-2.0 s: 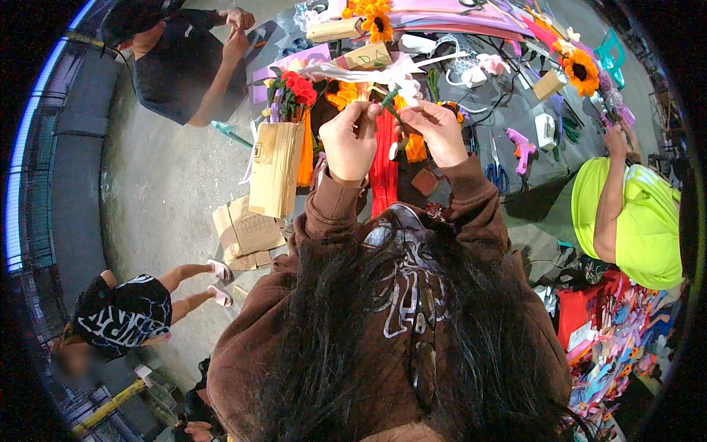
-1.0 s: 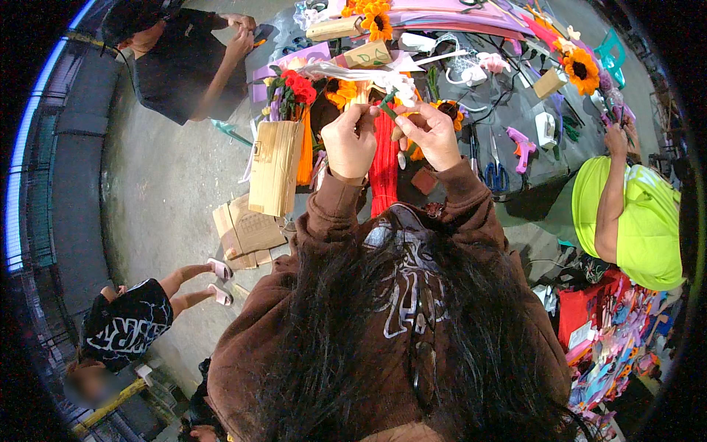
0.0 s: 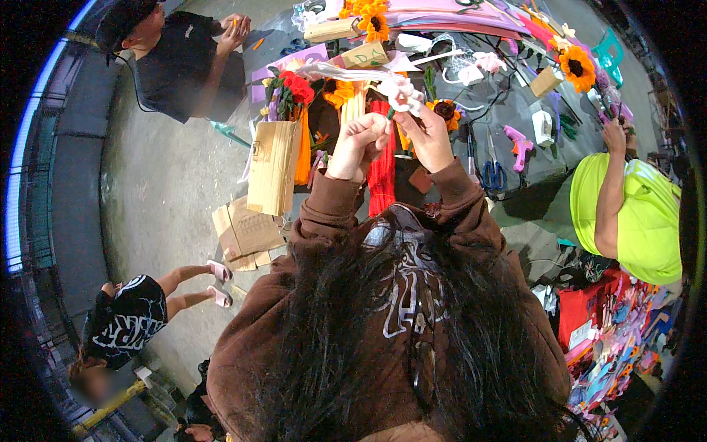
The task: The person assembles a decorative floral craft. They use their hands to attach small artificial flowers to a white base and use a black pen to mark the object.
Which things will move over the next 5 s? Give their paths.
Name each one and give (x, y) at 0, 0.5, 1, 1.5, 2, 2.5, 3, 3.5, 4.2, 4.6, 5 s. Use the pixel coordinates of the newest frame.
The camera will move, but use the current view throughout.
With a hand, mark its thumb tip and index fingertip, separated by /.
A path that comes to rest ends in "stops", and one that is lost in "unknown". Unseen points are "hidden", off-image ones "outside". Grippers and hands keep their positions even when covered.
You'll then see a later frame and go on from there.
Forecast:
small white flower with green stem: (402, 98) (400, 93) (397, 94) (401, 98) (394, 109) (381, 120) (393, 113) stops
left hand: (382, 121)/(386, 130) (390, 120)/(395, 128) (386, 125)/(390, 128) (390, 125)/(399, 130) (394, 131)/(396, 132) (389, 142)/(385, 143) (403, 132)/(397, 133) (389, 130)/(379, 127) (403, 75)/(407, 59) (378, 80)/(378, 77) (387, 73)/(392, 69)
right hand: (396, 115)/(392, 104) (402, 113)/(397, 104) (402, 116)/(403, 113) (401, 120)/(396, 109) (394, 127)/(395, 126) (387, 135)/(386, 133) (412, 152)/(412, 143) (419, 161)/(419, 154) (442, 162)/(440, 148) (441, 168)/(436, 159) (418, 104)/(418, 92)

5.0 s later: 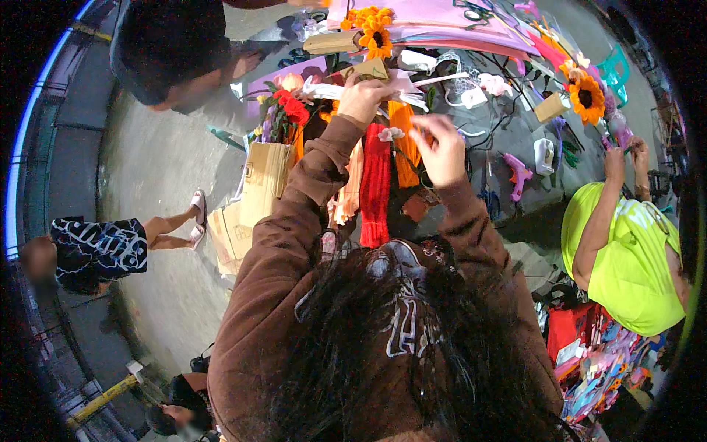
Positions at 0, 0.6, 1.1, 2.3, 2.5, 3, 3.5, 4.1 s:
bundle of white pipe cleaners: (342, 93) (365, 100) (369, 99) (362, 116) (360, 120) (345, 125) stops
single white pipe cleaner: hidden hidden (438, 79) (421, 30) (418, 50) (432, 132) (408, 169) (436, 240)
left hand: (385, 96)/(391, 92) (367, 104)/(371, 94) (367, 101)/(371, 88) (355, 112)/(360, 103) (348, 111)/(365, 94) (372, 133)/(408, 138) (343, 124)/(373, 114) (417, 168)/(434, 134)
right hand: (415, 135)/(415, 122) (399, 93)/(396, 90) (403, 92)/(403, 89) (493, 36)/(492, 35) (505, 63)/(501, 59) (483, 172)/(479, 161) (463, 203)/(458, 198) (427, 202)/(426, 179)

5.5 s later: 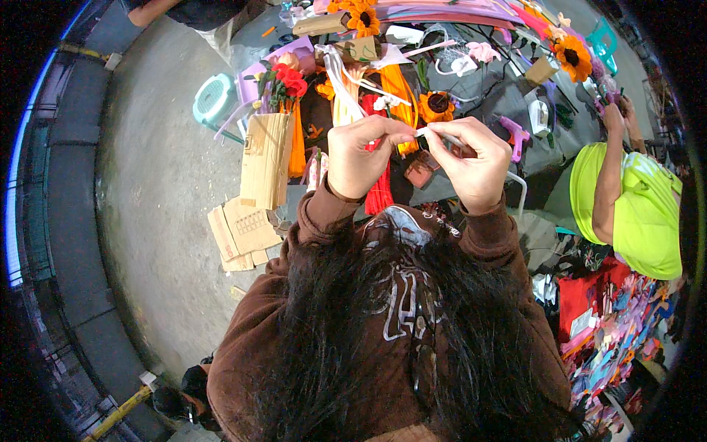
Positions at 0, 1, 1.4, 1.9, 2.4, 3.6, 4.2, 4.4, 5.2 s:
single white pipe cleaner: (486, 165) (474, 153) (476, 151) (469, 146) (464, 145) (422, 115) (421, 126) (420, 130) (436, 158)
left hand: (403, 135)/(407, 131) (401, 135)/(409, 129) (409, 136)/(418, 130) (415, 136)/(412, 131) (417, 132)/(415, 125) (419, 123)/(420, 122) (411, 122)/(415, 123) (413, 127)/(415, 132) (421, 143)/(417, 145)

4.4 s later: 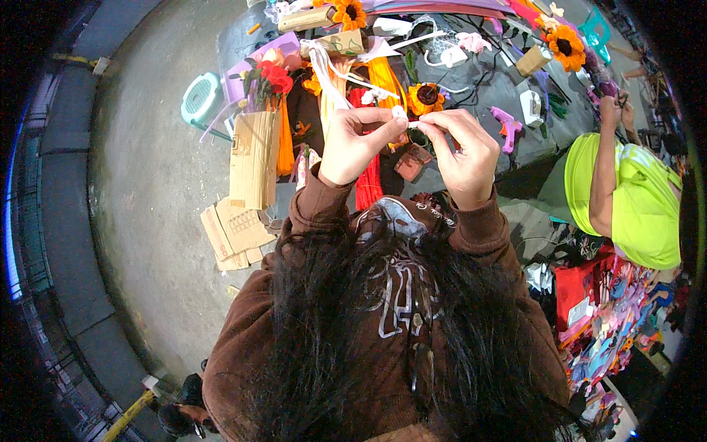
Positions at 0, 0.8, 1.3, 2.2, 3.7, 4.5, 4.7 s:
single white pipe cleaner: (409, 124) (426, 152) (428, 179) (425, 195) (424, 123) (425, 119) (420, 116)
left hand: (402, 122)/(404, 126) (410, 137)/(406, 140) (410, 143)/(410, 142) (423, 151)/(424, 154) (421, 127)/(418, 128) stops
right hand: (431, 125)/(430, 116) (427, 128)/(418, 114) (428, 144)/(425, 130) (436, 147)/(431, 140) (433, 120)/(437, 114) (434, 119)/(438, 114) (427, 118)/(435, 114)

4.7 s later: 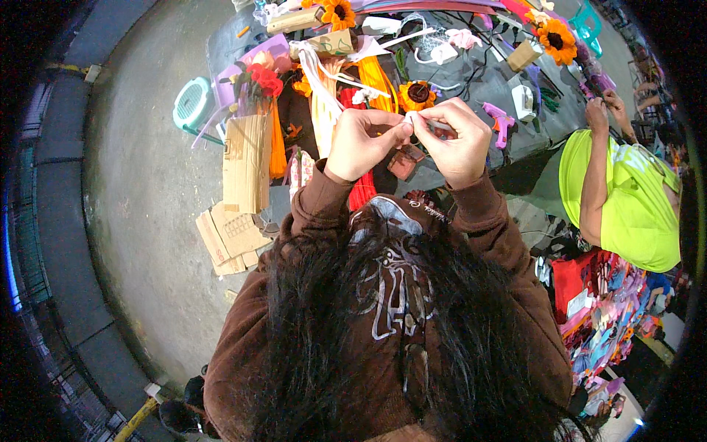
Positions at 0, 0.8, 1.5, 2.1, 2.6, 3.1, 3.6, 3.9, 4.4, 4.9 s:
single white pipe cleaner: (411, 117) (410, 110) (403, 151) (392, 175) (396, 174) (408, 174) (409, 111) (406, 119) (419, 121) (413, 120)
left hand: (409, 128)/(407, 127) (406, 116)/(407, 115) (405, 125)/(408, 122) (420, 151)/(419, 153) (415, 145)/(417, 143) (420, 151)/(426, 146) (406, 117)/(404, 115) (395, 107)/(398, 104) (418, 127)/(417, 128) (413, 128)/(413, 127)
right hand: (419, 118)/(426, 115) (419, 123)/(421, 116) (428, 127)/(425, 118) (434, 151)/(430, 141) (430, 149)/(426, 139) (430, 146)/(432, 137) (421, 122)/(422, 109) (417, 131)/(417, 128) (434, 112)/(437, 111) (427, 120)/(434, 113)

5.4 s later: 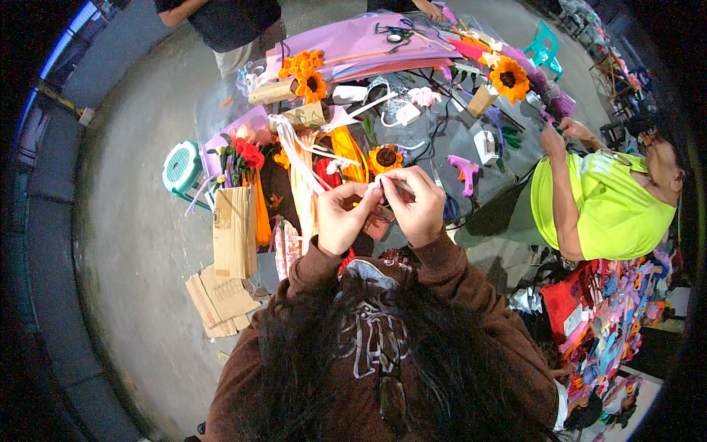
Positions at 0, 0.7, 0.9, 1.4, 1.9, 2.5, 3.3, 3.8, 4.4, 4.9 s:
single white pipe cleaner: (378, 182) (396, 185) (426, 178) (413, 145) (395, 145) (346, 147) (356, 140) (366, 143) (376, 145) (381, 184)
left hand: (377, 191)/(379, 190) (392, 192)/(392, 191) (396, 170)/(395, 172) (408, 147)/(403, 149) (392, 150)/(389, 151) (344, 155)/(348, 156) (353, 149)/(350, 141) (368, 150)/(363, 140) (371, 156)/(369, 147) (359, 163)/(357, 151)
right hand: (386, 182)/(390, 175) (404, 184)/(412, 170) (447, 141)/(487, 125) (421, 146)/(419, 145) (409, 135)/(407, 133) (358, 146)/(360, 142) (369, 144)/(372, 134) (382, 148)/(383, 139) (391, 160)/(393, 147) (390, 151)/(385, 137)

